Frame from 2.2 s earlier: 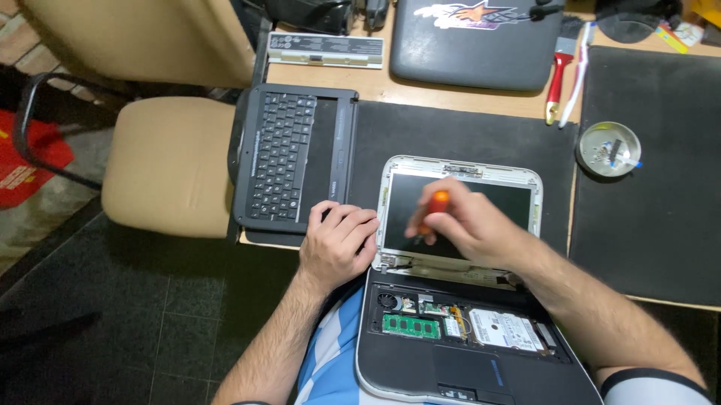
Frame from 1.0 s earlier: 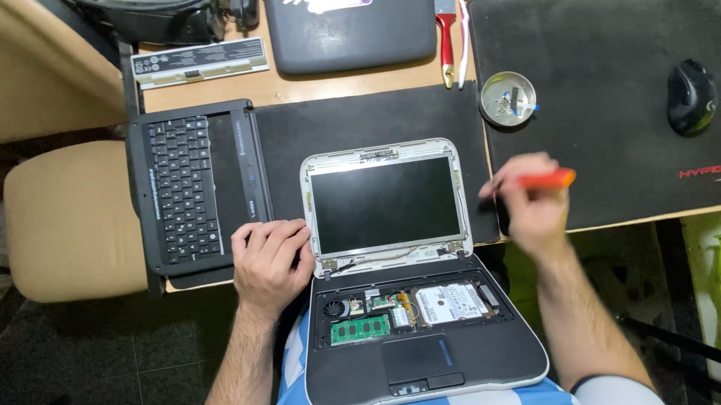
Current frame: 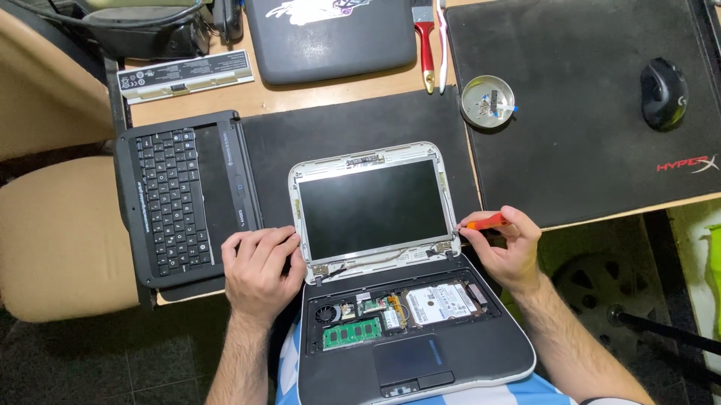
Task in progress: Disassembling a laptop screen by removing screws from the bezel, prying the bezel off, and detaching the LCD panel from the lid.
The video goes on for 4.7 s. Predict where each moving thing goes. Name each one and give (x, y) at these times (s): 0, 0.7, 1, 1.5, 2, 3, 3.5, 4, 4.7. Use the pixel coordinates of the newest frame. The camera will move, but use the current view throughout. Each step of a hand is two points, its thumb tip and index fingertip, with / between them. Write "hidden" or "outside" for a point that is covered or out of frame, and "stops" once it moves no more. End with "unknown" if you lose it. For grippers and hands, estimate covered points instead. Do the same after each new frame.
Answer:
orange-handled screwdriver: (482, 224) (471, 231) (474, 233) (481, 229) (484, 229) (479, 223) (489, 218) (533, 105) (402, 130)
right hand: (463, 227)/(504, 202) (477, 230)/(476, 228) (479, 249)/(477, 244) (506, 224)/(475, 209) (494, 228)/(489, 218) (504, 213)/(470, 207) (507, 211)/(482, 198) (510, 104)/(511, 103) (383, 143)/(391, 136)

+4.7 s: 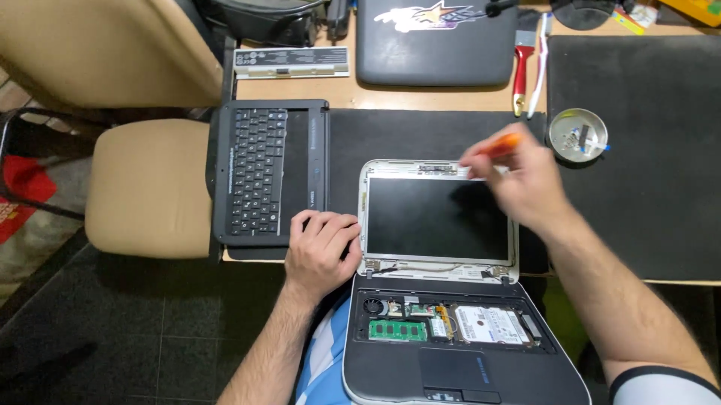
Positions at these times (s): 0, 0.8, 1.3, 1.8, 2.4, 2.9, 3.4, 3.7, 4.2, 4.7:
orange-handled screwdriver: (493, 149) (373, 147) (371, 152) (350, 174) (363, 164) (364, 164) (363, 171) (363, 166) (365, 159) (360, 165)
right hand: (471, 158)/(479, 152) (367, 161)/(374, 117) (367, 167)/(370, 133) (352, 178)/(340, 175) (364, 145)/(350, 150) (357, 154)/(359, 152) (356, 156)/(351, 167) (352, 172)/(355, 156) (361, 152)/(352, 154) (367, 150)/(345, 154)

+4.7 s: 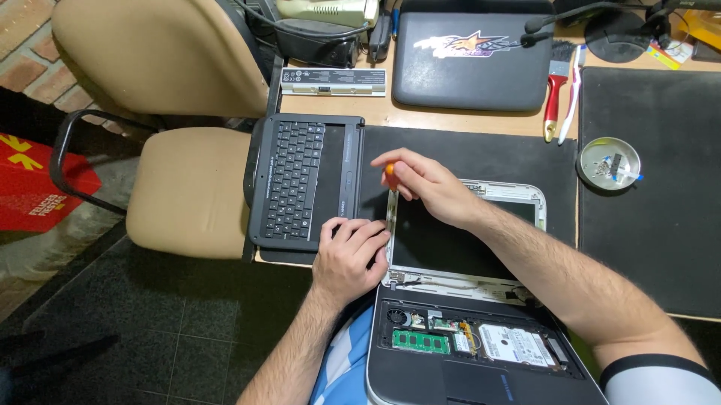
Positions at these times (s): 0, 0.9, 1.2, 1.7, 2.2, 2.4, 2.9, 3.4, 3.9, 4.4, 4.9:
orange-handled screwdriver: (391, 177) (392, 173) (395, 166) (396, 167) (392, 170) (398, 173) (395, 172) (393, 169) (411, 161) (646, 157) outside
right hand: (399, 163)/(378, 166) (383, 180)/(387, 167) (394, 166)/(385, 162) (398, 166)/(388, 162) (405, 165)/(383, 165) (395, 175)/(396, 167) (392, 172)/(394, 167) (397, 168)/(384, 165) (410, 166)/(397, 147) (585, 163)/(610, 152) (674, 153)/(676, 160)

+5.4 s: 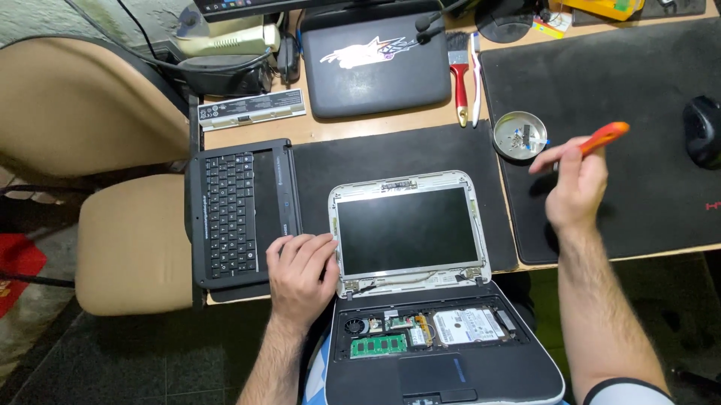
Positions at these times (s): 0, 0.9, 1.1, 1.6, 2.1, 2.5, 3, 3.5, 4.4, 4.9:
orange-handled screwdriver: (589, 144) (512, 182) stops
partly disassembled laptop: (416, 292) (416, 292) (416, 292) (416, 292) (416, 292) (416, 292) (416, 292) (421, 301) (412, 247) (413, 232)
LCD panel: (407, 231) (409, 230) (409, 231) (408, 231) (406, 232) (404, 229) (409, 231) (415, 237) (413, 189) (417, 202)
left hand: (332, 251)/(336, 244) (365, 212)/(352, 197) (367, 208)/(351, 197) (364, 199)/(346, 199) (342, 217)/(329, 192) (351, 230)/(329, 205) (349, 257)/(320, 215) (344, 261)/(321, 221) (335, 213)/(315, 176) (334, 216)/(329, 198)
right hand: (573, 144)/(551, 154) (468, 197)/(467, 183) (453, 199)/(456, 185) (444, 192)/(459, 183) (469, 221)/(470, 187) (463, 228)/(479, 179) (478, 235)/(491, 195) (501, 237)/(512, 198) (485, 194)/(511, 158) (490, 199)/(508, 181)

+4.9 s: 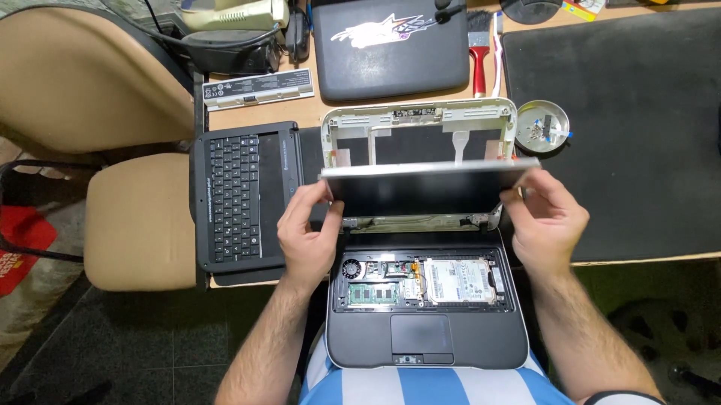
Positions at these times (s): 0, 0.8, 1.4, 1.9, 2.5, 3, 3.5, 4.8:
orange-handled screwdriver: (528, 178) (528, 178) (528, 178) (528, 178) (538, 178) (554, 190) (515, 221) (496, 220)
LCD panel: (425, 190) (419, 271) (414, 273) (417, 273) (418, 276) (414, 274) (417, 276) (420, 274)
left hand: (339, 201)/(334, 182) (339, 278)/(343, 282) (332, 290)/(343, 285) (338, 290)/(348, 287) (386, 263)/(386, 264) (432, 257)/(418, 242) (424, 236)/(424, 234) (427, 234)/(426, 233)
right hand: (501, 190)/(523, 171) (505, 285)/(499, 280) (498, 298)/(490, 290) (502, 295)/(492, 288) (540, 190)/(552, 169) (543, 210)/(545, 204) (484, 232)/(497, 220) (464, 233)/(483, 221)

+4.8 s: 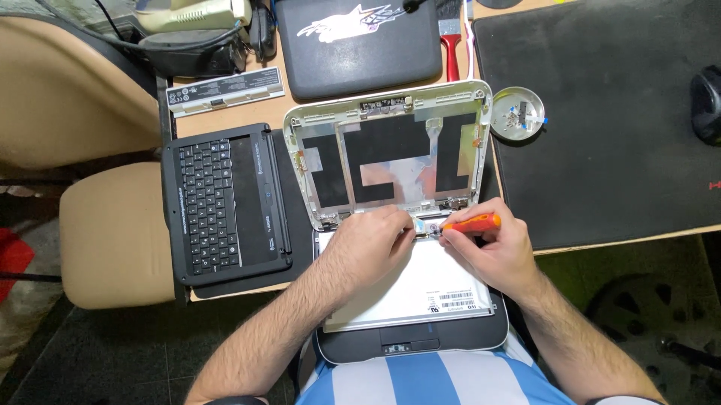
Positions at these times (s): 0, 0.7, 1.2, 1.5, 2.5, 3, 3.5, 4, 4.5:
orange-handled screwdriver: (466, 225) (462, 236) (453, 237) (454, 237) (458, 240) (463, 242) (464, 243) (463, 244) (534, 206)
left hand: (408, 234)/(407, 233) (407, 234)/(407, 232) (408, 235)/(408, 232) (406, 235)/(408, 232) (408, 235)/(412, 230) (408, 235)/(413, 228) (409, 235)/(413, 229) (410, 233)/(415, 226) (393, 246)/(394, 243)
right hand: (445, 231)/(463, 218) (442, 241)/(460, 231) (436, 243)/(452, 233) (437, 243)/(451, 232) (438, 243)/(454, 236) (439, 243)/(459, 238) (443, 241)/(462, 238) (444, 244)/(462, 239) (513, 206)/(532, 166)

